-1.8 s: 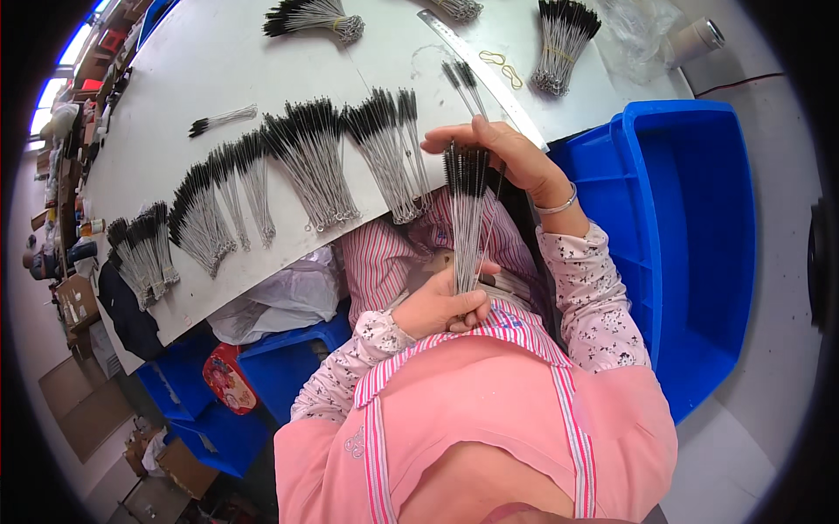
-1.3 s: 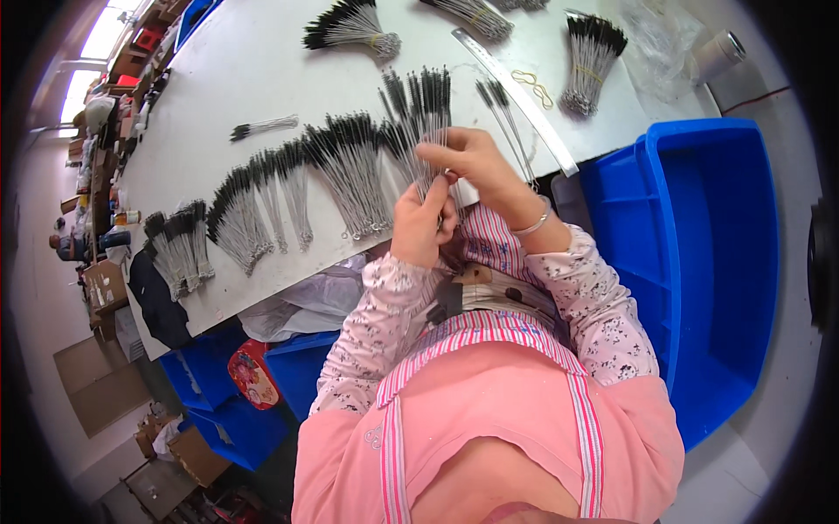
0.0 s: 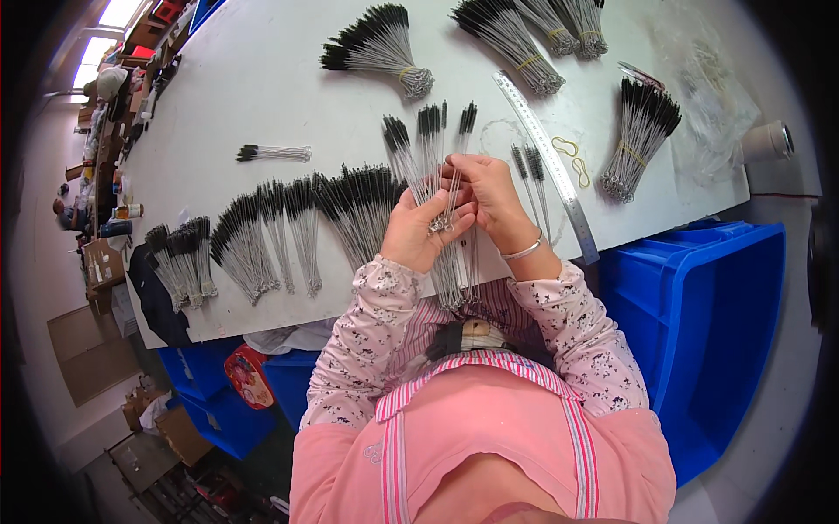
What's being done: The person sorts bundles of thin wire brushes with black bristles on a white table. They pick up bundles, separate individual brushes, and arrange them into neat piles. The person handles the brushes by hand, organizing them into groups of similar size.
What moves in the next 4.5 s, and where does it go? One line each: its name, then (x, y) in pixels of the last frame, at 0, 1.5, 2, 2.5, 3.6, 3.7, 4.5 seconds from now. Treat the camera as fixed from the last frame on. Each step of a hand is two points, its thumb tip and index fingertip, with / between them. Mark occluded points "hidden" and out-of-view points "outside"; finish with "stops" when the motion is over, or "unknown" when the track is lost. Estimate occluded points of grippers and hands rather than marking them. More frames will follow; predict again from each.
bunch of black-bristled wire brushes: (427, 164) (440, 168) (441, 163) (436, 163) (443, 175) stops
single black-bristled wire brush: hidden hidden hidden hidden (518, 171) (513, 171) (492, 163)
left hand: (440, 190)/(447, 183) (462, 198)/(459, 189) (448, 193)/(465, 184) (455, 193)/(479, 189) (481, 213)/(475, 200) (483, 214)/(477, 200) (482, 213)/(488, 203)
right hand: (455, 156)/(451, 166) (463, 165)/(472, 163) (461, 166)/(471, 156) (454, 170)/(469, 160) (521, 186)/(521, 192) (516, 179)/(516, 186) (490, 163)/(486, 168)

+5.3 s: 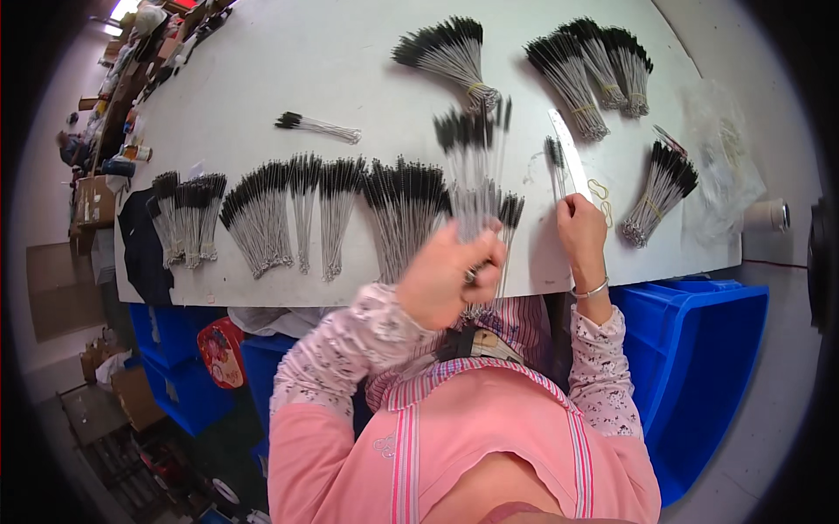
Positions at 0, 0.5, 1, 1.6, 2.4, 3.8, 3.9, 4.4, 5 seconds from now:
bunch of black-bristled wire brushes: (473, 177) (337, 88) (361, 59) (371, 99) stops
bunch of black-bristled wire brushes: (503, 236) (503, 236) (503, 236) (503, 236) (485, 257) (494, 275) stops
rubber-banded fan-shaped brush bundle: (452, 62) (452, 62) (451, 37) (487, 80) (487, 80) hidden hidden hidden hidden
left hand: (493, 239)/(495, 227) (360, 99)/(357, 106) (366, 89)/(353, 92) (440, 294)/(436, 295) (502, 304)/(512, 308) (503, 323)/(503, 323) (499, 319)/(503, 324) (483, 306)/(494, 306) (485, 309)/(494, 305)
right hand: (565, 202)/(569, 202) (511, 153)/(529, 135) (478, 72)/(479, 50) (535, 216)/(530, 218) (507, 284)/(510, 287) (505, 281)/(496, 283) (509, 281)/(499, 290) (514, 280)/(506, 289) (514, 287)/(511, 293)

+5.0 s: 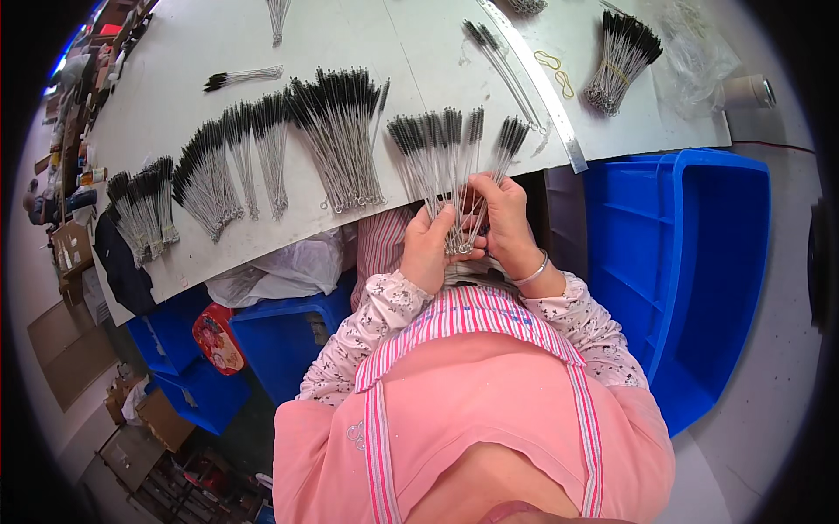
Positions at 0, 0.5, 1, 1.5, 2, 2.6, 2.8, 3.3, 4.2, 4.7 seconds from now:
left hand: (447, 205)/(458, 201) (427, 200)/(454, 202) (429, 203)/(445, 206) (448, 206)/(455, 201) (431, 200)/(449, 211) (443, 202)/(453, 202) (445, 202)/(450, 204) (464, 212)/(464, 218) (477, 217)/(477, 219) (475, 208)/(463, 197)
right hand: (475, 175)/(474, 184) (470, 175)/(465, 181) (454, 183)/(455, 185) (454, 181)/(461, 179) (446, 187)/(454, 184) (465, 175)/(463, 177) (468, 178)/(464, 184) (465, 181)/(459, 191) (453, 158)/(457, 167) (463, 164)/(467, 176)

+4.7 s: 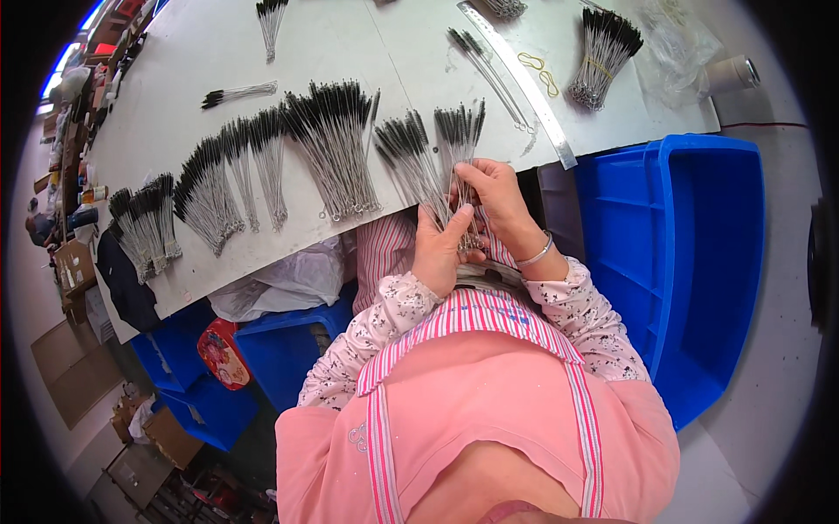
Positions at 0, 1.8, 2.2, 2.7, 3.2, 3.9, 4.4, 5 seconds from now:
bunch of black-bristled wire brushes: (437, 170) (438, 178) (436, 175) (435, 177) (436, 177) (436, 178) (442, 171) (438, 147)
left hand: (468, 209)/(456, 200) (473, 218)/(471, 209) (469, 217)/(468, 214) (468, 214)/(467, 213) (469, 218)/(470, 213) (474, 217)/(474, 210) (482, 225)/(471, 200) (453, 213)/(456, 214)
right hand: (454, 167)/(459, 179) (476, 165)/(471, 175) (478, 162)/(479, 171) (468, 169)/(468, 179) (465, 170)/(468, 179) (468, 167)/(467, 177) (479, 157)/(470, 163) (433, 168)/(428, 167)

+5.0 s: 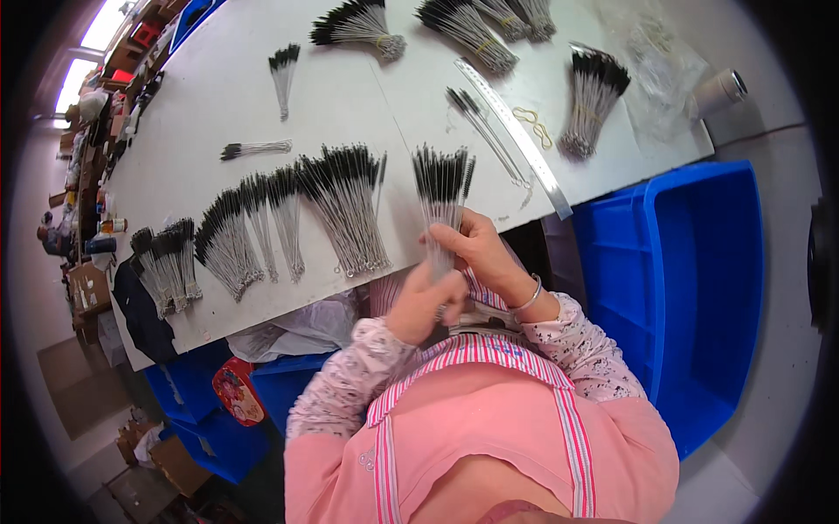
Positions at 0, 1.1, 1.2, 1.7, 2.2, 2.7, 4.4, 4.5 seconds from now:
bunch of black-bristled wire brushes: (443, 210) (277, 77) stops
large bunch of black-bristled wire brushes: (347, 210) (347, 210) (347, 210) (353, 200) (376, 192) (376, 185) (452, 186) (450, 187)
left hand: (457, 270)/(460, 270) (283, 96)/(266, 104) (286, 126)/(270, 128) (371, 228)/(358, 224) (363, 227)/(370, 229) (365, 225)/(367, 220) (409, 207)/(396, 202) (430, 213)/(432, 205)
right hand: (439, 228)/(435, 227) (428, 221)/(425, 220) (423, 223)/(420, 222) (381, 213)/(380, 220) (375, 208)/(382, 212) (380, 211)/(387, 210) (450, 211)/(441, 213) (452, 211)/(441, 217)

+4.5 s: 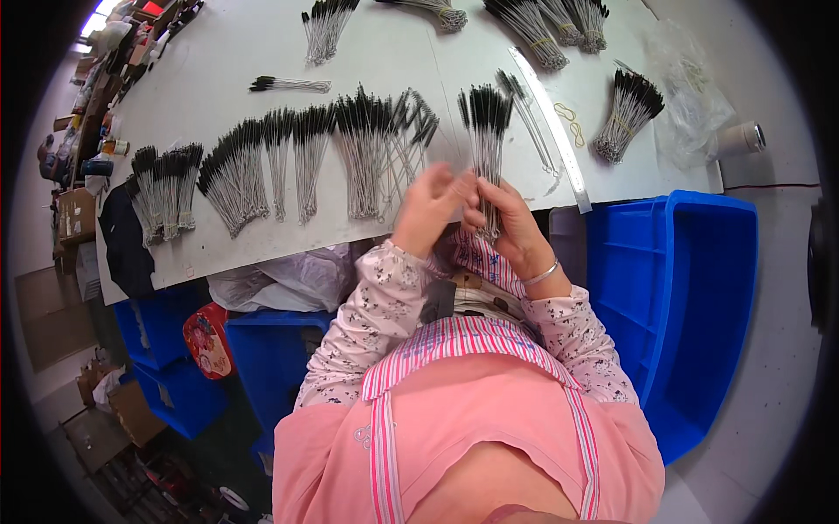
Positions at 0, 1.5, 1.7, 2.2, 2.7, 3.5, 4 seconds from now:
large bunch of black-bristled wire brushes: (486, 155) (473, 175) (474, 175) (467, 183) (461, 184) (458, 192) (457, 178)
small group of loose wire brushes: (527, 118) (527, 118) (527, 118) (527, 118) (521, 96) (536, 112) (536, 112)
left hand: (465, 173)/(463, 170) (495, 207)/(482, 191) (498, 204)/(489, 192) (484, 204)/(483, 201) (482, 217)/(482, 205) (492, 215)/(486, 208) (497, 202)/(488, 197)
right hand: (485, 178)/(471, 183) (499, 156)/(497, 164) (512, 148)/(507, 152) (530, 98)/(532, 99) (515, 104)/(532, 103) (502, 180)/(500, 194) (499, 169)/(499, 179)

